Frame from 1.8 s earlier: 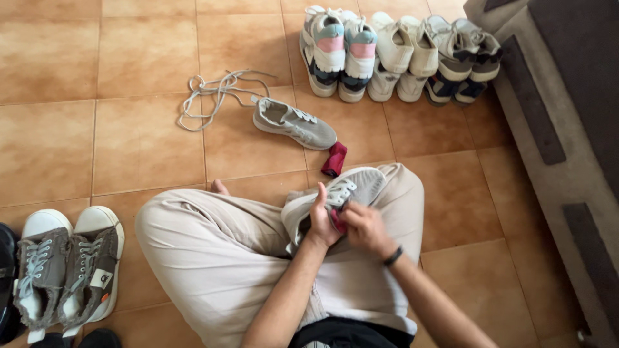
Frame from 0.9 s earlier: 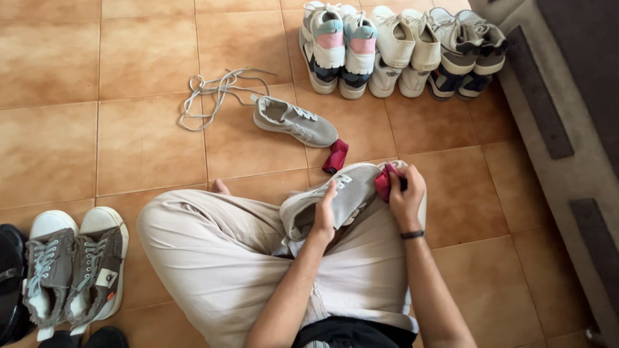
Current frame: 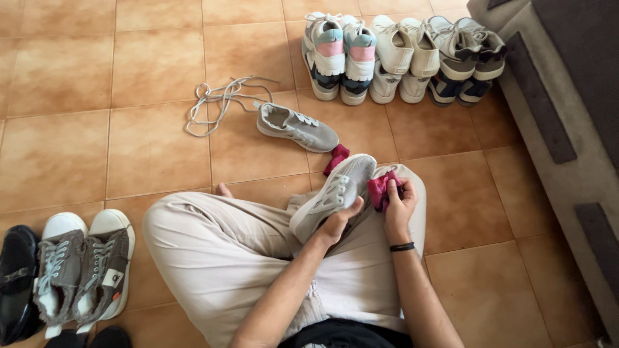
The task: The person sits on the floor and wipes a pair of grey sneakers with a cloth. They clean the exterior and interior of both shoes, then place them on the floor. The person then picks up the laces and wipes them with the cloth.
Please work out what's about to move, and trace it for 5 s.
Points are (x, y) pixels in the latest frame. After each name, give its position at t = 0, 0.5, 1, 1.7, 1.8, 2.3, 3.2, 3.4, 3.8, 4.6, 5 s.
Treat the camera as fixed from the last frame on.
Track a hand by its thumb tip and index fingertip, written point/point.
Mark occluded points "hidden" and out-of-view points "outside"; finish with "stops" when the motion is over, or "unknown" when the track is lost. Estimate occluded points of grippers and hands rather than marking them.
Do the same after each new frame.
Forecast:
grey sneaker without laces: (334, 195) (360, 193) (359, 194) (356, 214) (355, 214) (316, 210) (279, 220) (250, 206) (250, 202) (248, 196) (255, 194)
pink and navy cloth: (384, 190) (346, 217) (366, 209) (382, 178) (382, 197) (387, 192) (336, 184) (282, 187) (272, 180) (257, 186) (284, 171)
left hand: (359, 198)/(358, 181) (329, 188)/(362, 187) (326, 190)/(357, 185) (356, 212)/(373, 205) (356, 212)/(373, 205) (345, 222)/(343, 208) (264, 239)/(241, 206) (255, 220)/(229, 194) (252, 212)/(235, 189) (252, 208)/(234, 186) (255, 208)/(235, 184)
right hand: (390, 181)/(389, 185) (357, 217)/(351, 218) (372, 209)/(367, 208) (393, 175)/(391, 174) (390, 198)/(386, 196) (392, 181)/(393, 187) (338, 174)/(340, 180) (285, 179)/(286, 181) (274, 172)/(273, 172) (263, 189)/(265, 191) (285, 172)/(285, 167)

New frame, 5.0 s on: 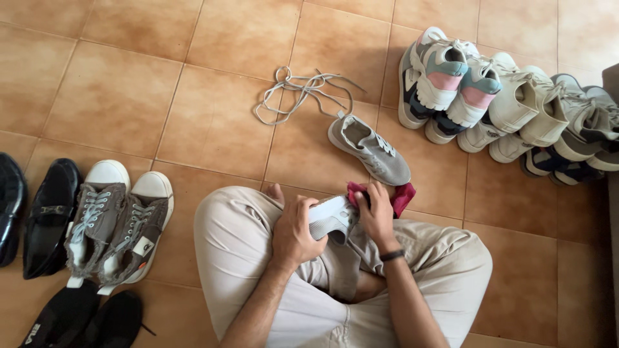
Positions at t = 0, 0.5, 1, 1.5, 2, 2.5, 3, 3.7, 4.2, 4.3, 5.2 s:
grey sneaker without laces: (331, 217) (328, 222) (326, 219) (331, 217) (330, 217) (331, 213) (339, 212) (342, 213) (333, 227) (327, 232) (317, 225)
pink and navy cloth: (358, 194) (352, 208) (344, 207) (354, 193) (350, 198) (350, 195) (376, 187) (373, 189) (382, 195) (347, 209) (325, 211)
left hand: (324, 229)/(316, 201) (325, 231)/(317, 202) (325, 231)/(317, 201) (325, 230)/(318, 202) (324, 228)/(319, 200) (328, 228)/(319, 199) (328, 229)/(319, 200) (329, 230)/(321, 201) (334, 245)/(313, 204) (334, 250)/(317, 205) (325, 236)/(310, 215)
right hand: (358, 195)/(361, 190) (356, 206)/(356, 197) (343, 213)/(346, 200) (361, 186)/(359, 185) (345, 198)/(348, 194) (352, 198)/(351, 196) (376, 183)/(379, 185) (372, 185)/(376, 186) (387, 187)/(385, 192) (350, 206)/(355, 210) (326, 213)/(330, 218)

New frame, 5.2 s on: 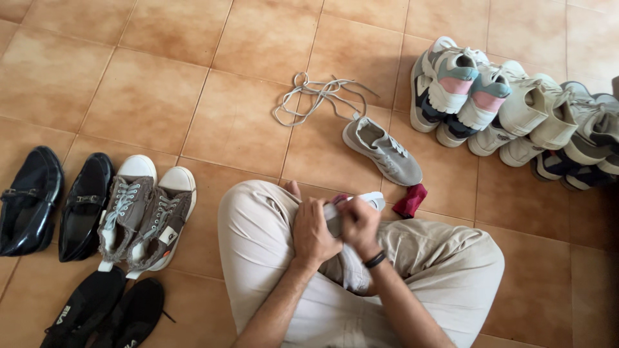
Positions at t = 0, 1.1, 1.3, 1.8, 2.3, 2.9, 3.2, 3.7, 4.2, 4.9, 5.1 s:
grey sneaker without laces: (335, 215) (373, 202) (379, 199) (365, 197) (365, 198) (358, 195) (345, 190) (314, 193) (307, 194) (319, 195) (317, 196)
pink and navy cloth: (341, 201) (412, 208) (421, 197) (405, 194) (405, 193) (388, 190) (373, 195) (335, 199) (323, 202) (345, 199) (346, 198)
left hand: (342, 226)/(328, 204) (356, 206)/(357, 188) (361, 209)/(372, 201) (381, 192)/(386, 190) (382, 196)/(387, 190) (368, 214)/(370, 197) (346, 187)/(341, 181) (304, 174)/(310, 183) (299, 174)/(303, 187) (308, 176)/(311, 187) (307, 175)/(308, 186)
right hand: (343, 203)/(347, 208) (411, 204)/(407, 210) (422, 193)/(419, 201) (395, 197)/(401, 202) (396, 183)/(401, 191) (390, 186)/(394, 192) (365, 188)/(373, 199) (333, 193)/(342, 198) (317, 197)/(324, 206) (344, 188)/(351, 197) (342, 191)/(350, 200)

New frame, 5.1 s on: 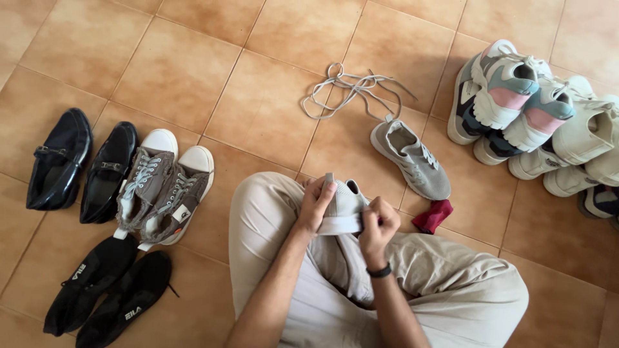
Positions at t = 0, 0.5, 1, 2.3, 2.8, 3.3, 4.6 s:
grey sneaker without laces: (340, 208) (337, 209) (340, 208) (356, 229) (326, 236) (322, 232) (323, 261)
pink and navy cloth: (371, 217) (376, 216) (385, 217) (417, 246) (372, 248) (366, 215) (421, 266)
left hand: (334, 184)/(333, 195) (324, 186)/(327, 194) (325, 184)/(327, 190) (335, 262)/(357, 232) (307, 269)/(324, 251) (306, 267)/(315, 260) (312, 293)/(312, 292)
right hand: (368, 208)/(375, 220) (371, 201)/(379, 217) (379, 199)/(383, 215) (394, 210)/(395, 227) (350, 225)/(360, 239) (362, 195)/(370, 210) (420, 230)/(414, 239)

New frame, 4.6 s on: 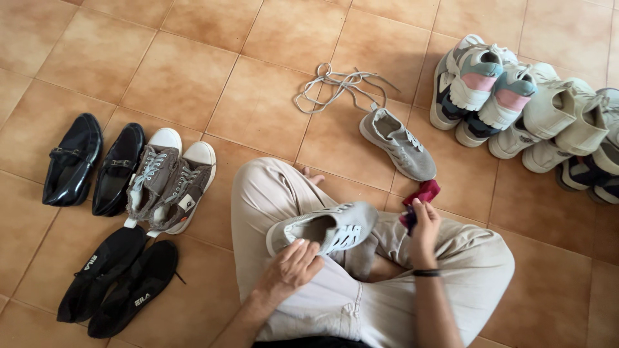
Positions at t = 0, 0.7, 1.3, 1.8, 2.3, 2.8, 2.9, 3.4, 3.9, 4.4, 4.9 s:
grey sneaker without laces: (324, 230) (332, 237) (376, 161) (377, 146) (359, 142) (357, 141) (361, 143) (354, 142) (359, 143) (361, 146) (363, 151)
grey sneaker with laces: (398, 144) (398, 144) (398, 144) (398, 144) (398, 144) (414, 129) (426, 128) (405, 149) (398, 160) stops
pink and navy cloth: (409, 218) (444, 223) (394, 180) (385, 181) (385, 195) stops
left hand: (316, 259)/(315, 258) (375, 247)/(373, 228) (353, 190)/(341, 159) (354, 165)/(350, 144) (355, 158)/(357, 145) (353, 155)/(354, 145) (352, 155)/(353, 146) (362, 155)/(361, 144) (381, 137)/(374, 112) (384, 135)/(372, 112) (352, 151)/(353, 119)
right hand: (413, 201)/(408, 210) (444, 197)/(435, 207) (407, 176)/(409, 170) (372, 201)/(375, 182) (409, 169)/(423, 155) (418, 136)/(417, 128) (438, 131)/(431, 126) (428, 151)/(422, 148) (380, 146)/(413, 124) (402, 140)/(420, 126) (403, 170)/(422, 149)

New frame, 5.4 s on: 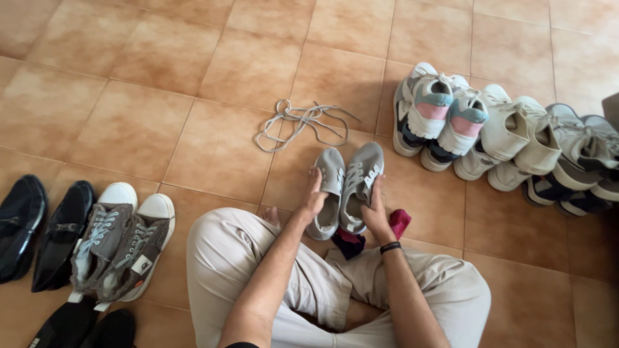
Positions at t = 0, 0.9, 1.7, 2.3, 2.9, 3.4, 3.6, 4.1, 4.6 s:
grey sneaker without laces: (327, 191) (326, 191) (328, 192) (330, 193) (312, 191) (309, 181) (312, 183) (313, 186) (314, 191)
grey sneaker with laces: (361, 187) (359, 188) (360, 189) (375, 186) (360, 184) (350, 194) (347, 192) (340, 199) (340, 199)
left hand: (328, 188)/(317, 163) (321, 193)/(320, 166) (323, 188)/(333, 172) (322, 195)/(318, 171) (312, 183)/(298, 164) (296, 183)/(295, 162) (304, 186)/(295, 166) (301, 192)/(300, 171) (304, 195)/(303, 172)
right hand: (365, 207)/(381, 174) (368, 203)/(373, 172) (368, 205)/(368, 176) (392, 185)/(390, 183) (328, 184)/(328, 176) (365, 204)/(372, 189) (363, 209)/(369, 190) (356, 211)/(361, 195) (354, 211)/(360, 197)

